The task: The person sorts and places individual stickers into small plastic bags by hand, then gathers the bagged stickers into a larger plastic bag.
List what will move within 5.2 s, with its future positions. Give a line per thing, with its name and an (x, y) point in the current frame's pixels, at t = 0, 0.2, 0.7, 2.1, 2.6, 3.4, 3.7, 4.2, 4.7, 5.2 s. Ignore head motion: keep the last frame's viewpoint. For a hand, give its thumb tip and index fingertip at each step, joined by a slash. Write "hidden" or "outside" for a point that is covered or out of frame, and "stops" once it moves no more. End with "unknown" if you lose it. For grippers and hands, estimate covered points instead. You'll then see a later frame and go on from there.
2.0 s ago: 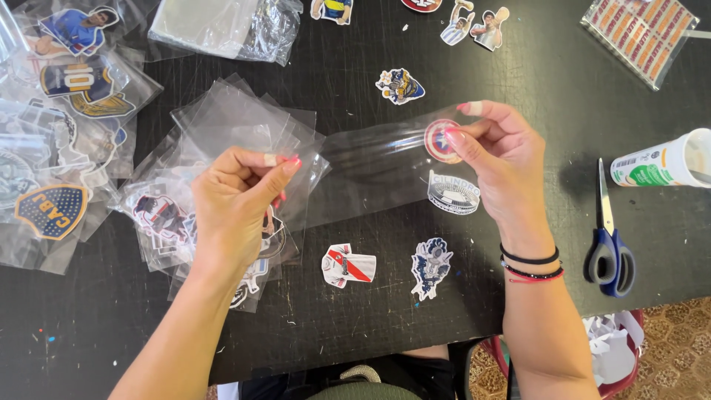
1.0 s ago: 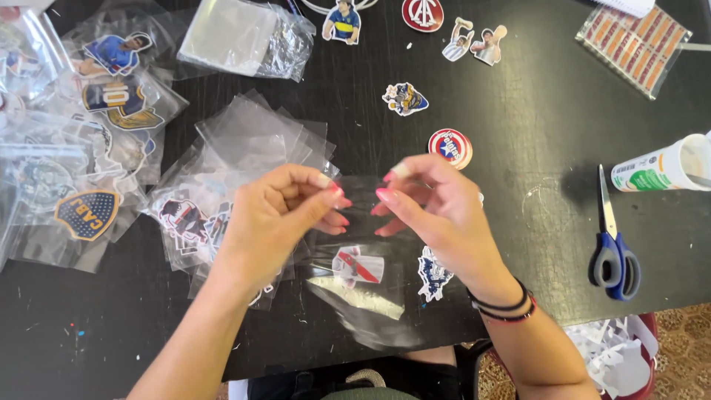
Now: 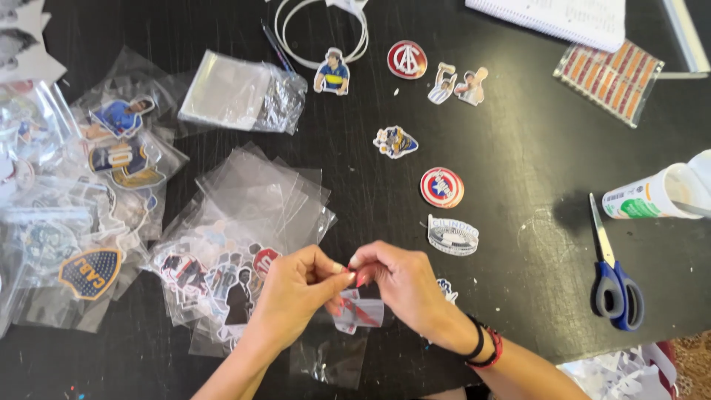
round red shield sticker: (441, 187) (441, 187) (441, 187) (360, 253) (340, 275) (315, 311) (272, 351) (113, 385) (214, 316) (235, 271)
small clear plastic bag: (339, 328) (357, 334) (324, 338) (320, 340) (327, 332) (328, 289) (281, 315) (75, 354) (212, 294) (249, 253)
white and red jersey sticker: (358, 311) (358, 311) (358, 311) (358, 311) (358, 311) (358, 311) (358, 311) (348, 306) (342, 246) (341, 246)
left hand: (352, 274)/(339, 281) (353, 269)/(336, 280) (352, 280)/(337, 276) (354, 276)/(338, 258) (342, 257)/(333, 250) (318, 308)/(313, 285) (273, 327)/(263, 300) (70, 359)/(47, 360) (170, 269)/(175, 272) (223, 257)/(196, 233)
right hand: (364, 265)/(355, 267) (350, 275)/(341, 256) (427, 193)/(490, 147) (364, 254)/(370, 227) (351, 266)/(359, 220) (335, 280)/(361, 191) (290, 324)/(288, 226) (352, 327)/(328, 296) (356, 270)/(353, 211) (454, 264)/(481, 203)

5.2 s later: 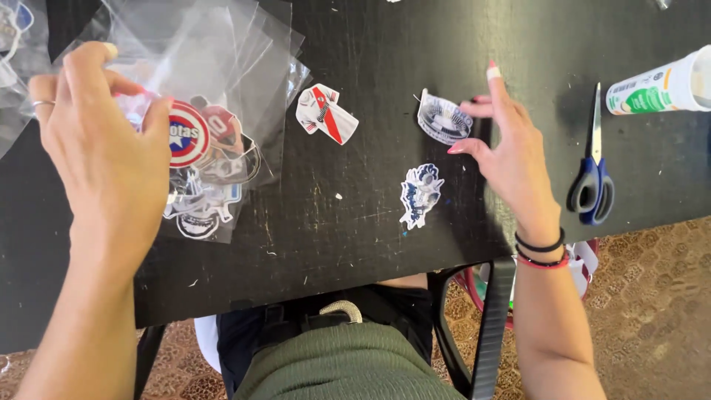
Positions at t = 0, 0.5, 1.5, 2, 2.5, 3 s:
Cilindro stadium sticker: (444, 119) (437, 123) (415, 54) hidden hidden hidden
navy and white figure sticker: (421, 196) (421, 196) (418, 186) (426, 158) stops
left hand: (156, 105)/(105, 55) (300, 139)/(282, 95) (409, 47)/(386, 8) (211, 23)/(203, 7) (208, 34)/(209, 15) (209, 36)/(213, 24)
right hand: (448, 142)/(496, 64) (425, 143)/(473, 52) (410, 202)/(450, 123) outside outside outside

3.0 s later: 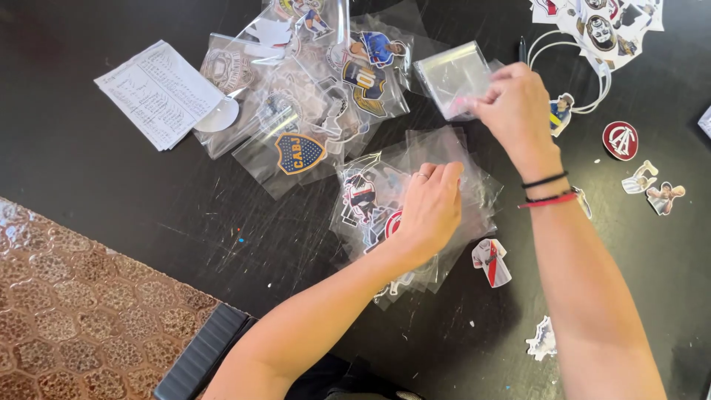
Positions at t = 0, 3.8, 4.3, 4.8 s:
small clear plastic bag: hidden (408, 316) (471, 342) (485, 340)
pack of clear bags: (461, 80) (462, 114) stops
left hand: (448, 185)/(455, 181) (301, 250)/(309, 261) (399, 291)/(389, 284) (422, 287)/(420, 281)
right hand: (463, 101)/(486, 111) (531, 357)/(542, 337) (554, 357)/(559, 335) (561, 353)/(570, 332)

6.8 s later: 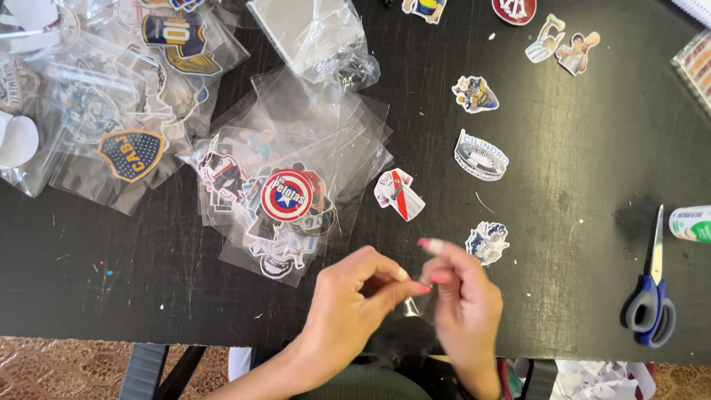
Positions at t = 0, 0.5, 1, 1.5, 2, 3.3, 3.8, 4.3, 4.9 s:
small clear plastic bag: (405, 322) (416, 316) (405, 302) (404, 298) (405, 299) (429, 329) (432, 325) (435, 340) (424, 387)
navy and white figure sticker: (487, 242) (487, 242) (487, 242) (496, 244) (499, 262) (481, 269) (474, 274) (445, 291) (478, 354)
left hand: (422, 290)/(402, 289) (417, 288)/(410, 259) (396, 275)/(395, 254) (394, 275)/(392, 256) (402, 279)/(399, 259) (427, 307)/(426, 274) (433, 304)/(437, 268) (428, 290)/(421, 260) (404, 395)/(415, 385)
right hand: (443, 270)/(424, 251) (445, 277)/(451, 247) (479, 259)/(531, 203) (470, 267)/(555, 210) (468, 263)/(509, 221) (478, 276)/(490, 235) (469, 281)/(473, 243) (441, 295)/(443, 266) (480, 343)/(486, 320)

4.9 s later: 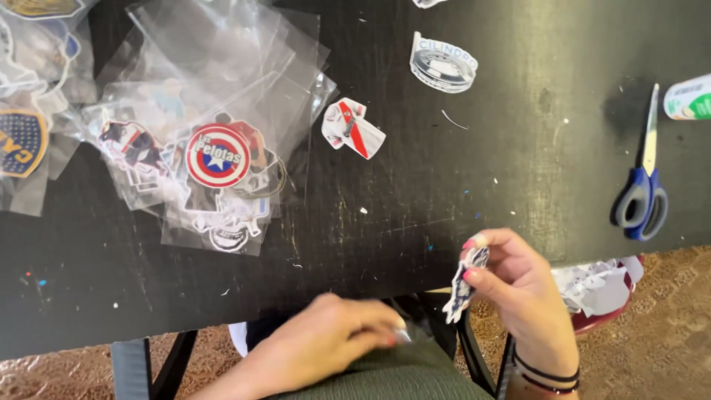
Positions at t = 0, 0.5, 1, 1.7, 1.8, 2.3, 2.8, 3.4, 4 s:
small clear plastic bag: (411, 328) (387, 247) (387, 235) (383, 248) (381, 246) (386, 245) (383, 256) (380, 214) (218, 169)
navy and white figure sticker: (465, 281) (467, 240) (494, 183) (403, 201) (398, 208) (385, 238) (379, 246) (360, 225) (205, 224)
left hand: (391, 340)/(401, 327) (365, 221)/(370, 203) (379, 211)/(365, 182) (395, 220)/(382, 181) (395, 222)/(380, 184) (422, 298)/(401, 201) (367, 264)/(368, 248) (273, 225)/(271, 219) (108, 267)/(59, 264)
right hand: (465, 273)/(469, 247) (476, 234)/(491, 204) (513, 176)/(550, 158) (412, 205)/(424, 197) (412, 216)/(415, 209) (416, 287)/(420, 265) (462, 258)/(457, 243) (471, 226)/(483, 179) (234, 94)/(216, 48)

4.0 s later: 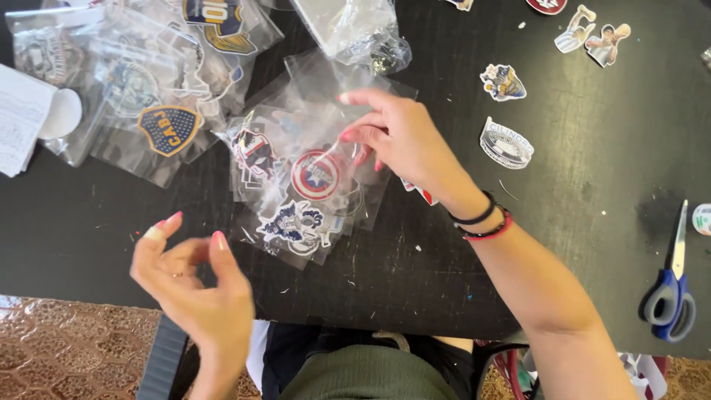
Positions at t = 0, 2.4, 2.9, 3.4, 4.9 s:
round red shield sticker: (317, 174) (317, 174) (317, 174) (317, 174) (428, 178)
small clear plastic bag: (320, 183) (330, 192) (330, 192) (330, 192) (433, 200)
white and red jersey sticker: (422, 192) (422, 192) (422, 192) (609, 100) (615, 95)
Cilindro stadium sticker: (507, 144) (567, 44) (571, 89) stops
navy and white figure sticker: (291, 224) (299, 222) (299, 222) (299, 222) (413, 233)
small pile of bagged stickers: (306, 158) (306, 158) (306, 158) (306, 158) (373, 161)
right hand: (349, 132)/(343, 98) (588, 29)/(583, 26) (432, 201)/(451, 128) (563, 113)/(608, 91) (482, 162)/(511, 118)

